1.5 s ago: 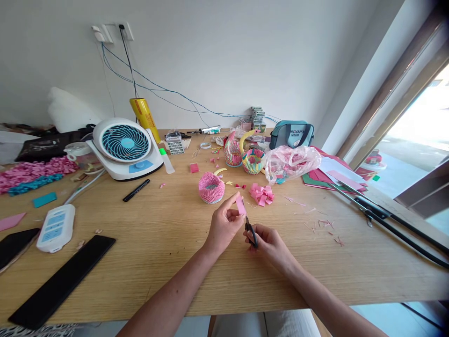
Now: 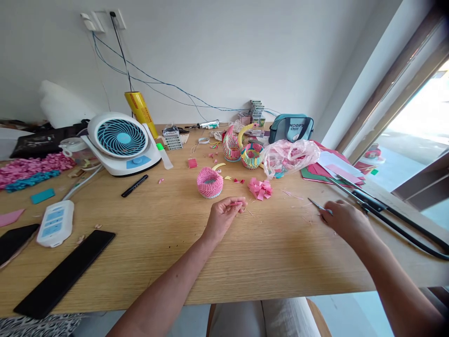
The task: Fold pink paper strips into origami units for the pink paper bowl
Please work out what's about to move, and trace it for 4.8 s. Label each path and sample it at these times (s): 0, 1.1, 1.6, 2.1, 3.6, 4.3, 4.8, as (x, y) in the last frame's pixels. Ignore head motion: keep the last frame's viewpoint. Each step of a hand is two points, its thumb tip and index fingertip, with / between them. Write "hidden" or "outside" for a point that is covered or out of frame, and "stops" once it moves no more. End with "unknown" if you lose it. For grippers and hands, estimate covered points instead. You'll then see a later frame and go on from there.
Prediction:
small pink paper strip: (240, 201) (240, 202) (240, 203) (242, 204) (245, 215) stops
left hand: (243, 204)/(246, 200) (242, 204)/(241, 212) stops
right hand: (317, 206)/(322, 213) (252, 212)/(245, 210) (251, 211)/(247, 211) (251, 204)/(252, 207) (248, 207)/(251, 210) (251, 216)/(244, 216) (251, 217)/(243, 216)

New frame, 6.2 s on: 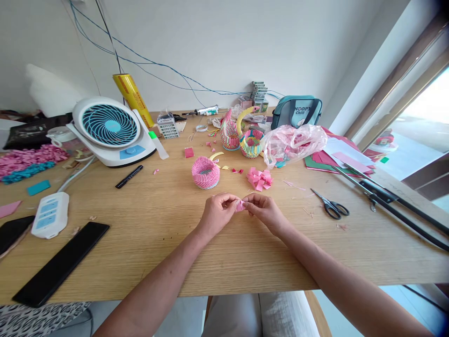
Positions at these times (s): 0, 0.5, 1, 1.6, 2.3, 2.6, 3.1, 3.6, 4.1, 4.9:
left hand: (239, 202)/(242, 205) (241, 203)/(241, 208) (239, 204)/(239, 210) (239, 205)/(238, 212) (247, 209)/(242, 213) (240, 199)/(237, 203) (244, 203)/(241, 209) (245, 203)/(241, 210) (245, 208)/(243, 214) (246, 206)/(243, 213)

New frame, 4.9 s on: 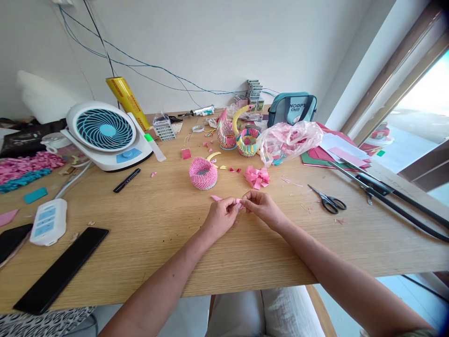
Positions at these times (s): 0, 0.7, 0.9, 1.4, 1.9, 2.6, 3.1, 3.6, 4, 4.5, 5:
left hand: (243, 205)/(241, 212) (239, 199)/(239, 209) (239, 200)/(238, 210) (240, 198)/(238, 207) (241, 200)/(243, 209) (239, 201)/(240, 197) (243, 201)/(241, 203) (241, 198)/(236, 204) (239, 197)/(235, 203) (239, 198)/(236, 194) (236, 197)/(236, 192)

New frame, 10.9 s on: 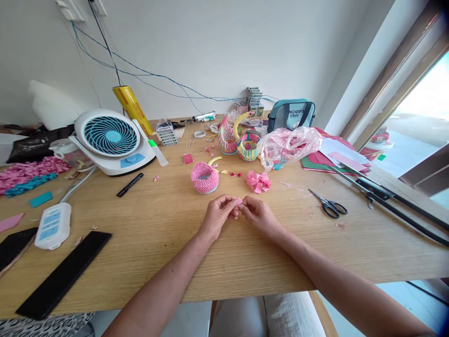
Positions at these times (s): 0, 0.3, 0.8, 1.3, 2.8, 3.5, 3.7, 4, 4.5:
right hand: (237, 207)/(242, 214) (238, 206)/(243, 214) (240, 204)/(241, 207) stops

